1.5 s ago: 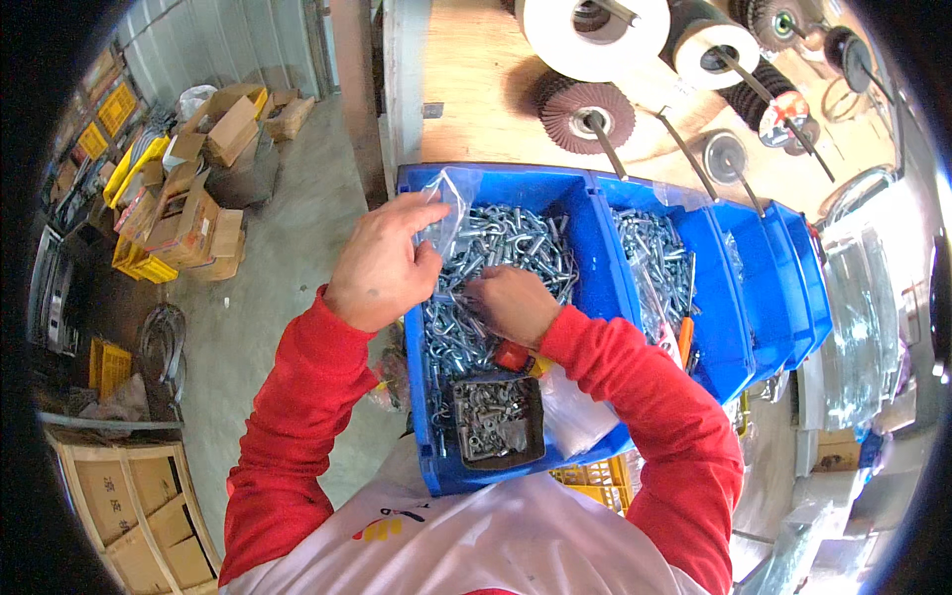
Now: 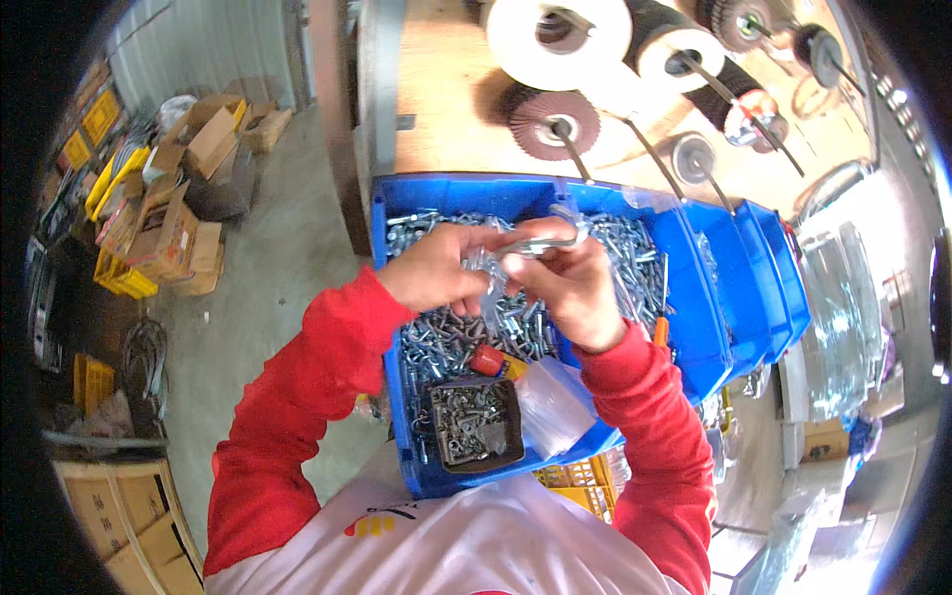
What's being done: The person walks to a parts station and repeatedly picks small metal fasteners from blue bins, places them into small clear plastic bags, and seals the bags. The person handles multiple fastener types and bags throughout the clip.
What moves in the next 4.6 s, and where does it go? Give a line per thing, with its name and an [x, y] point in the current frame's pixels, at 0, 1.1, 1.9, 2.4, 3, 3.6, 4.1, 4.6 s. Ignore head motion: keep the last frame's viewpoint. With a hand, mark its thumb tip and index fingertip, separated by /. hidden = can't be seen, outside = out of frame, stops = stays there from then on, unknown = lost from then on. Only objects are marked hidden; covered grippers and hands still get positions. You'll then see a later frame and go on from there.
small clear zip bag for fasteners: [486, 280] [542, 291] [548, 298] [550, 302] [551, 301] [537, 296] [508, 301] [512, 303]
left hand: [483, 283]/[505, 243] [516, 298]/[541, 271] [534, 306]/[550, 279] [535, 311]/[552, 278] [540, 307]/[557, 279] [515, 291]/[540, 259] [488, 297]/[513, 269] [490, 300]/[518, 275]
right hand: [505, 268]/[503, 253] [617, 286]/[617, 275] [653, 274]/[657, 266] [632, 240]/[632, 233] [637, 260]/[639, 256] [749, 277]/[744, 281] [690, 292]/[703, 285] [691, 298]/[699, 304]

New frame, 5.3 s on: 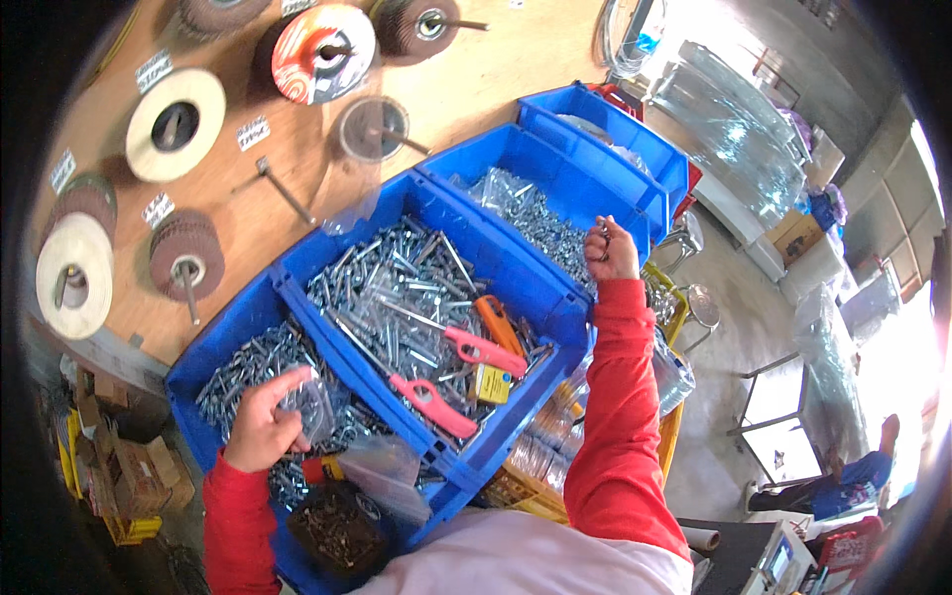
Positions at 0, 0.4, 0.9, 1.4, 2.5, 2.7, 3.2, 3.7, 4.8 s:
small clear zip bag for fasteners: [309, 408] [309, 411] [330, 411] [330, 398] [324, 401] [322, 404] [262, 446] [275, 528] [314, 542]
handful of small metal nuts: [602, 232] [536, 281] [350, 389] [305, 367] hidden hidden hidden hidden hidden
left hand: [290, 419]/[306, 376] [293, 423]/[309, 380] [318, 424]/[331, 378] [319, 415]/[336, 371] [314, 415]/[333, 385] [306, 421]/[325, 408] [217, 440]/[194, 423] [246, 511]/[230, 499] [294, 531]/[282, 534]
right hand: [611, 217]/[600, 220] [583, 266]/[534, 252] [324, 398]/[312, 385] [279, 377]/[268, 347] [320, 357]/[307, 342] [321, 372]/[319, 365] [270, 381]/[279, 376] [268, 489]/[280, 482] [334, 508]/[343, 504]

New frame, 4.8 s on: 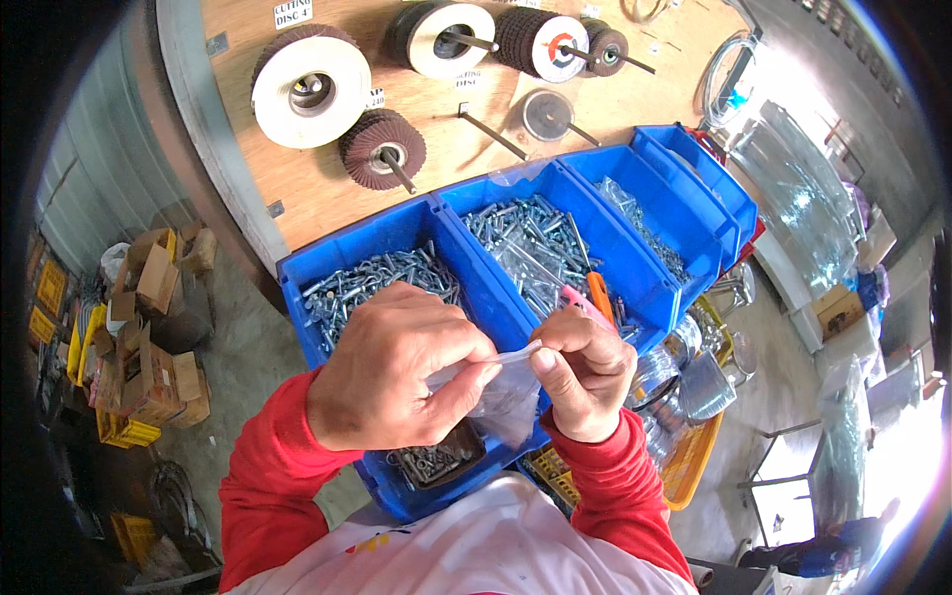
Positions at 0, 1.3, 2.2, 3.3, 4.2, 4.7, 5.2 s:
small clear zip bag for fasteners: [498, 387] [556, 397] [686, 323] hidden hidden hidden hidden
stack of empty clear zip bags: [507, 422] [507, 422] [507, 422] [504, 388] [517, 409] [533, 410] [526, 420]
left hand: [491, 367]/[478, 368] [524, 402]/[497, 396] [503, 330]/[495, 315] [508, 395]/[475, 391] [511, 367]/[515, 342] [537, 391]/[530, 392] [526, 397]/[529, 405]
right hand: [530, 355]/[535, 354] [594, 379]/[600, 378] [627, 304]/[625, 300] [523, 402]/[534, 387] [562, 415]/[564, 418] [578, 390]/[576, 387] [609, 361]/[610, 358]

